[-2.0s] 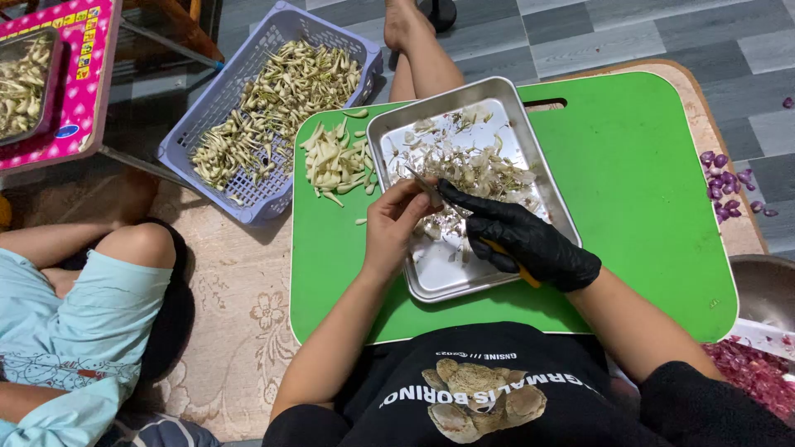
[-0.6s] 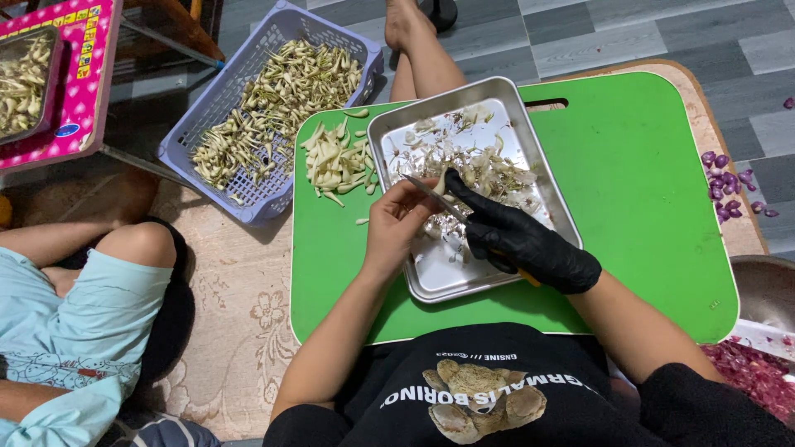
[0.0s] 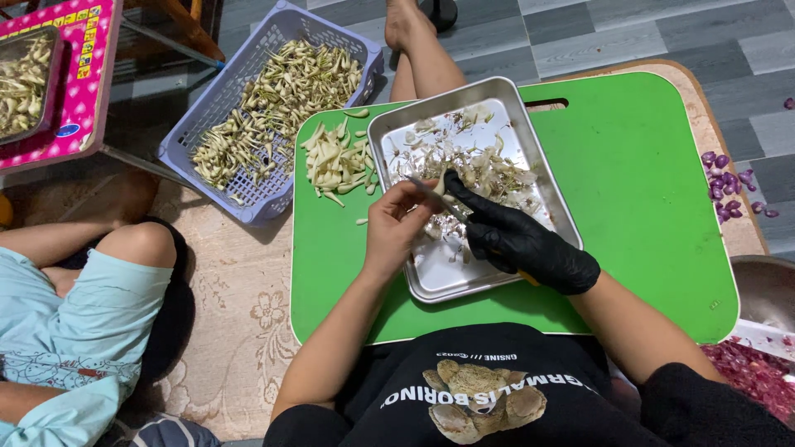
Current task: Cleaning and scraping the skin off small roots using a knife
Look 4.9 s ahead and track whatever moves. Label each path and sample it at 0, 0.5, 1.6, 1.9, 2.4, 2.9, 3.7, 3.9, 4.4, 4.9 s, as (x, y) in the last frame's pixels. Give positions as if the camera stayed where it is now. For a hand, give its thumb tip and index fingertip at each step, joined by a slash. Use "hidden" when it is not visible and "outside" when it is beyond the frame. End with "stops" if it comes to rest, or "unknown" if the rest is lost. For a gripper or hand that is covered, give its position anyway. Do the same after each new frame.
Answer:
pale bulb-shaped root: (439, 185) (438, 187) (439, 190) (437, 191) (431, 191) (433, 193) (431, 191) (428, 188) (422, 194) (423, 186)

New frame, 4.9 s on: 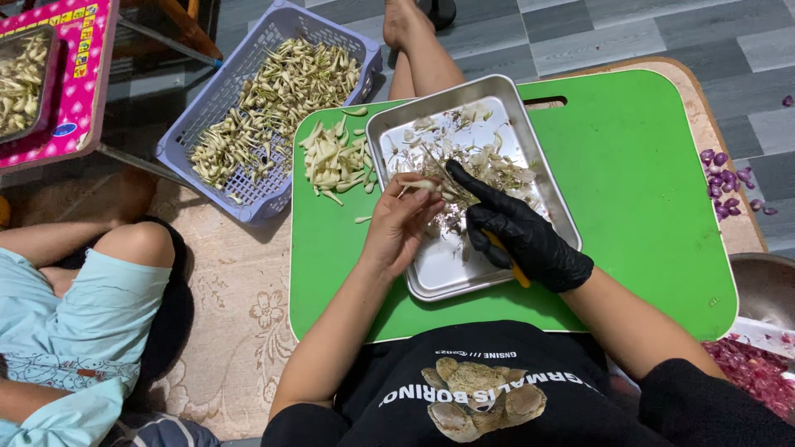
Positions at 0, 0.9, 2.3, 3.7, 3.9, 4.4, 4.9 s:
right hand: (471, 211)/(453, 183) (470, 216)/(448, 191) (464, 228)/(446, 189) (472, 217)/(457, 184) (461, 224)/(442, 181) (460, 226)/(433, 188) (467, 219)/(444, 185)

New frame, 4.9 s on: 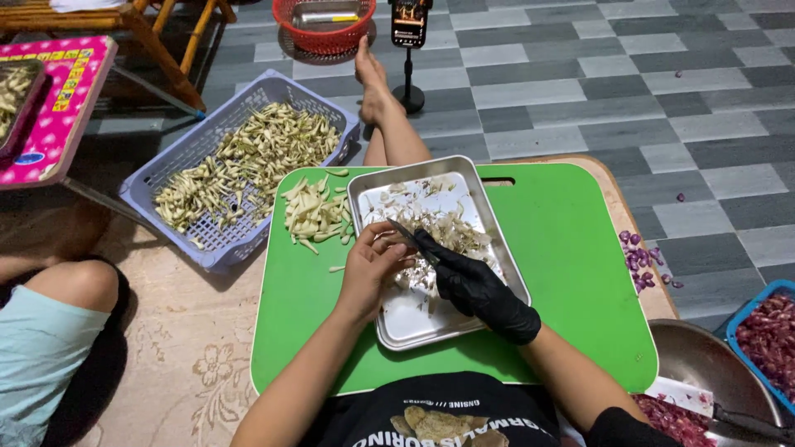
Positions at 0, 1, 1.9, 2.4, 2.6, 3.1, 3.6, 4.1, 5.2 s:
small knife with yellow handle: (437, 262) (439, 271) (444, 268) (443, 265) (441, 270) (445, 274) (440, 277) (443, 272) (460, 268)
left hand: (404, 247)/(396, 227) (407, 247)/(399, 227) (403, 250)/(394, 227) (413, 252)/(407, 239) stops
right hand: (441, 269)/(420, 239) (433, 269)/(418, 246) (437, 263)/(423, 237) (439, 262)/(426, 238) (439, 264)/(424, 239) (442, 269)/(423, 244) (434, 274)/(420, 248) (440, 268)/(422, 246) (454, 253)/(438, 223)

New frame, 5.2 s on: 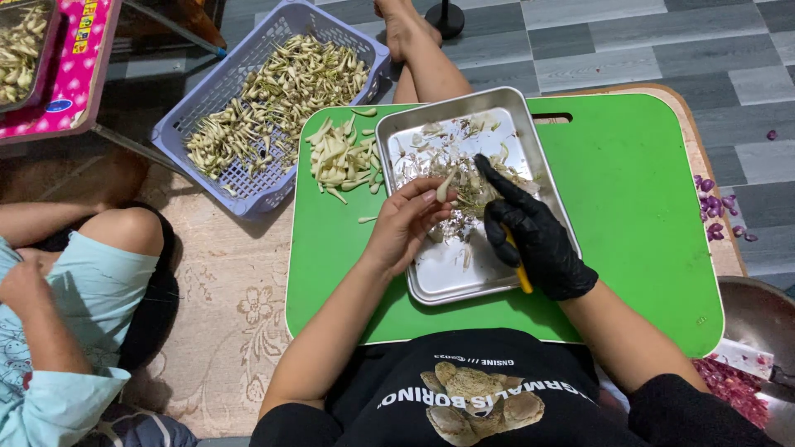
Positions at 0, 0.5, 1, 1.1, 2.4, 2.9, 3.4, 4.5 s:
small knife with yellow handle: (502, 223) (471, 235) (481, 238) (478, 237) (483, 241) (485, 238) (487, 232) (499, 203)
pale bulb-shaped root: (443, 187) (443, 186) (444, 187) (443, 186) (444, 188) (443, 188) (445, 193) (455, 207)
left hand: (433, 194)/(443, 183) (436, 199)/(438, 180) (435, 197)/(441, 178) (433, 199)/(439, 179) (438, 197)/(441, 179) (439, 198)/(434, 173) (444, 202)/(439, 185) (464, 219)/(459, 191)
right hand: (496, 206)/(479, 171) (468, 236)/(455, 200) (476, 225)/(456, 200) (474, 234)/(455, 199) (478, 230)/(455, 208) (480, 225)/(457, 205) (485, 224)/(459, 199) (498, 208)/(491, 169)

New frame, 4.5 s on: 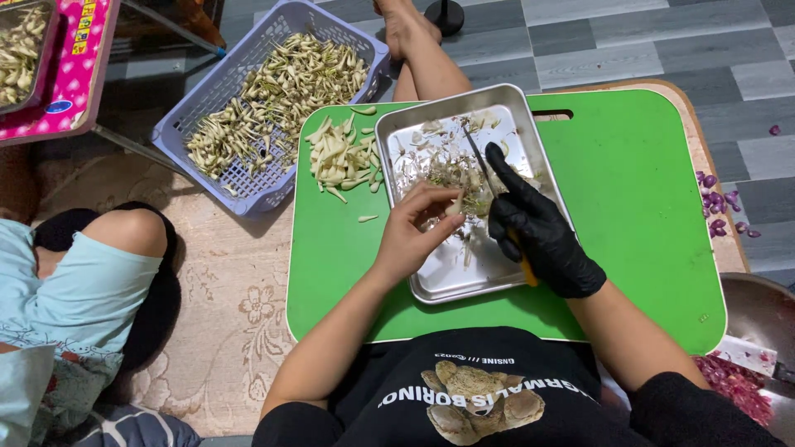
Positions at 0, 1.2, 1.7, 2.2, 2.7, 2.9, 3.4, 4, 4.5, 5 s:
small knife with yellow handle: (498, 201) (493, 201) (490, 203) (497, 195) (497, 187) (498, 183) (495, 187) (485, 204) (480, 217) (481, 225)
pale bulb-shaped root: (455, 206) (351, 156) hidden hidden hidden hidden hidden hidden hidden hidden
small peeled root: (366, 217) (366, 217) (366, 217) (366, 217) (365, 206) (366, 192) (361, 199) stops
thin root with loose skin: hidden hidden hidden hidden hidden hidden (437, 177) (436, 172) (447, 188) (446, 191)
left hand: (463, 218)/(458, 190) (356, 160)/(351, 154) (333, 161)/(326, 149) (349, 174)/(352, 176) (370, 196)/(370, 203) (369, 192)/(366, 195) (439, 193)/(439, 191) (434, 177)/(437, 164) (447, 194)/(439, 192) (446, 196)/(441, 194)
right hand: (498, 206)/(490, 167) (494, 201)/(480, 176) (490, 203)/(476, 177) (494, 196)/(482, 163) (490, 183)/(479, 156) (489, 180)/(479, 152) (488, 184)/(477, 159) (480, 201)/(470, 171) (473, 221)/(457, 179) (474, 221)/(455, 187)

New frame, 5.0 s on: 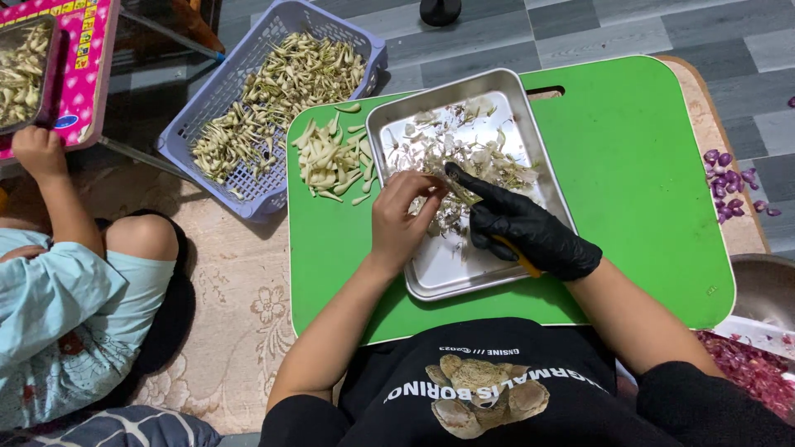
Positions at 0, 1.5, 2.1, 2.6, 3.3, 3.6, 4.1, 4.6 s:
small knife with yellow handle: (481, 219) (484, 213) (487, 203) (486, 211) (486, 218) (492, 215) (483, 216) (480, 216)
thin root with loose skin: (443, 185) (445, 176) (454, 203) (450, 205) (443, 205) (433, 179) (454, 185) (457, 195)
left hand: (444, 190)/(438, 189) (444, 186)/(438, 168) (452, 198)/(456, 177) (449, 199)/(453, 185) (445, 197)/(448, 186) (430, 183)/(428, 173) (442, 194)/(447, 183) (457, 205)/(453, 205)
right hand: (473, 215)/(453, 181) (478, 210)/(465, 173) (489, 206)/(471, 176) (489, 210)/(467, 184) (482, 218)/(465, 187) (487, 209)/(471, 174) (480, 212)/(460, 189) (474, 216)/(460, 191)

